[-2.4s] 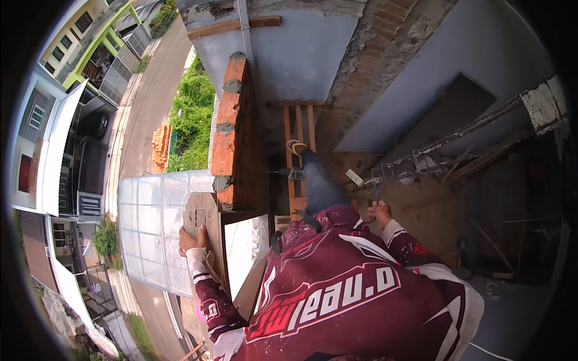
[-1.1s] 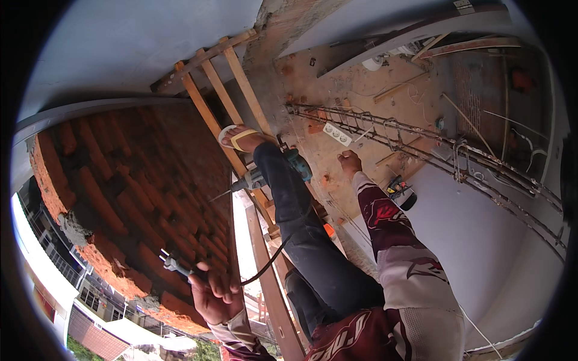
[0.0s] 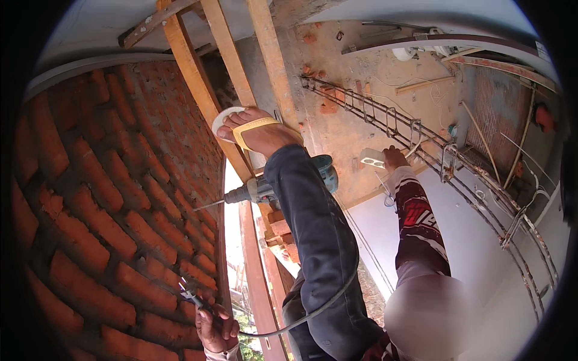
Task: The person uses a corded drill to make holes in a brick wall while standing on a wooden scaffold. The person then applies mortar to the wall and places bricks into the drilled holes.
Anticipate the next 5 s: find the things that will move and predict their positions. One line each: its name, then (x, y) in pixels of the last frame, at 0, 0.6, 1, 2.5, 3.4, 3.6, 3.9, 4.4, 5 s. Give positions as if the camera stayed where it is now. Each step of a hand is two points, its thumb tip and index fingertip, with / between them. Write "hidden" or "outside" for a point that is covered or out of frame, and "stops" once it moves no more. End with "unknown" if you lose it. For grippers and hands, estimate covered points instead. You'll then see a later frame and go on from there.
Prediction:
white power strip: (374, 159) (404, 194) (419, 228) (428, 251) (425, 255) (424, 253) (423, 254) (427, 258) (422, 264)
dark power plug with cord: (190, 292) (396, 262) (406, 245) (406, 237) (405, 233) (399, 233) (408, 240) (413, 248) (406, 251)
left hand: (197, 313)/(205, 292) (384, 288)/(386, 277) (405, 260)/(395, 254) (401, 251)/(393, 244) (404, 244)/(396, 238) (400, 243)/(391, 239) (411, 250)/(402, 248) (414, 262)/(403, 257) (406, 260)/(393, 261)
right hand: (384, 159)/(384, 151) (406, 208)/(404, 193) (420, 240)/(422, 215) (428, 259)/(435, 231) (427, 256)/(428, 241) (425, 256)/(429, 239) (421, 253)/(428, 229) (421, 255)/(427, 228) (425, 238)/(411, 239)

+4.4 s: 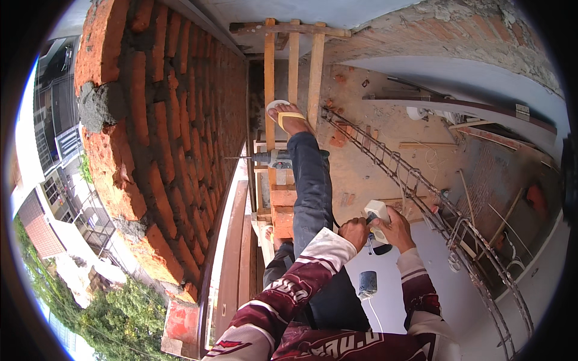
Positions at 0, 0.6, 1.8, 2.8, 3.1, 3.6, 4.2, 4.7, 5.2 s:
teal corded drill: (284, 159) (284, 159) (284, 159) (293, 187) (289, 219) (283, 270) (280, 281) (271, 302) outside
white power strip: (378, 220) (376, 228) (364, 201) (386, 208) (398, 189) (371, 121) (346, 153) (359, 162) (359, 162)
dark power plug with cord: (370, 218) (365, 220) (350, 203) (370, 190) (376, 186) (349, 118) (332, 157) hidden hidden
left hand: (370, 228)/(362, 224) (365, 226)/(355, 226) (282, 179)/(272, 182) (292, 189)/(282, 189) (299, 229)/(284, 216) (290, 284)/(269, 263) (277, 296)/(252, 274) (273, 306)/(243, 278) (258, 339)/(227, 280)
right hand: (375, 221)/(382, 208) (379, 209)/(370, 218) (353, 207)/(361, 194) (372, 214)/(381, 199) (378, 191)/(388, 178) (354, 123)/(363, 109) (338, 165)/(358, 144) (312, 226)/(303, 203) (284, 290)/(262, 272)

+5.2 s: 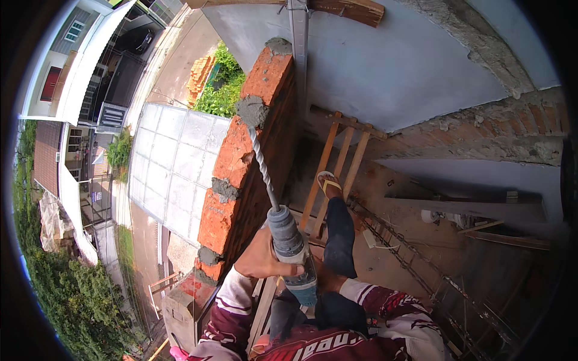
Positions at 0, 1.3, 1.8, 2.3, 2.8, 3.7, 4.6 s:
teal corded drill: (296, 262) (374, 218) (413, 231) (383, 276) (356, 303) (356, 327) (367, 319)
left hand: (301, 272)/(299, 228) (281, 290)/(276, 279) (180, 313)/(160, 306) (182, 300)/(169, 291) (183, 297)/(175, 293) (182, 296)/(172, 290) (183, 297)/(170, 290)
right hand: (300, 287)/(291, 266) (374, 262)/(371, 241) (428, 232)/(420, 238) (391, 293)/(384, 290) (349, 324)/(351, 316) (359, 350)/(362, 347) (367, 328)/(370, 326)

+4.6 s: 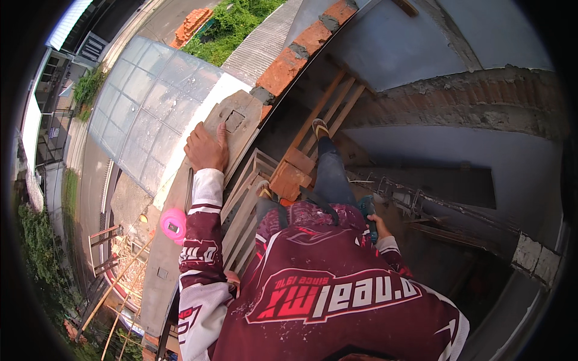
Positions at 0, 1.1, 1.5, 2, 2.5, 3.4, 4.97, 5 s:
teal corded drill: (366, 209) (375, 120) (377, 115) (381, 132) (377, 132) (346, 60) (333, 50) (333, 50)
left hand: (223, 125)/(199, 124) (199, 140)/(186, 147) (200, 138)/(189, 147) (213, 124)/(196, 134) (215, 124)/(197, 129) (345, 70)/(338, 74) (332, 53)/(327, 52) (332, 53)/(326, 52)
right hand: (368, 216)/(368, 218) (384, 132)/(384, 133) (383, 125)/(385, 127) (386, 143)/(386, 146) (375, 158)/(376, 156) (358, 107)/(360, 82) (330, 87)/(337, 71) (330, 87)/(337, 71)

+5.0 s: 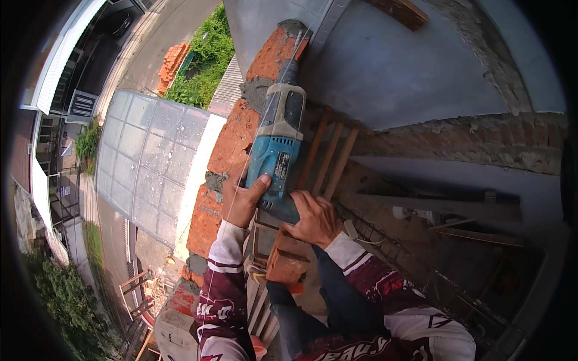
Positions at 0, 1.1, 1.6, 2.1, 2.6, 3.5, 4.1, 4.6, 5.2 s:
teal corded drill: (275, 153) (274, 145) (276, 139) (274, 140) (272, 137) (259, 132) stops
left hand: (268, 176)/(264, 164) (266, 170)/(260, 158) (265, 161)/(264, 154) (262, 161)/(262, 155) (253, 156)/(256, 149) (226, 152)/(238, 148) (232, 150)/(242, 148) (236, 148)/(246, 147) (229, 150)/(240, 146)
right hand: (286, 219)/(292, 190) (283, 216)/(288, 182) (285, 212)/(290, 180) (282, 213)/(289, 179) (281, 210)/(289, 177) (261, 217)/(275, 176) (263, 216)/(279, 173) stops

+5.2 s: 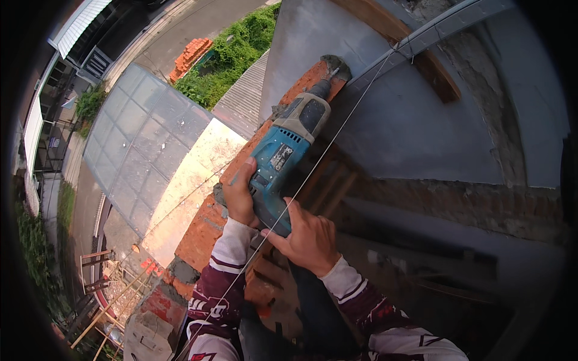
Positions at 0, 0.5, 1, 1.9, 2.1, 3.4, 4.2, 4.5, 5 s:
right hand: (266, 233)/(290, 197) (268, 233)/(291, 197) (271, 233)/(294, 192) (274, 233)/(292, 198) (274, 232)/(292, 197) (276, 228)/(295, 194) stops

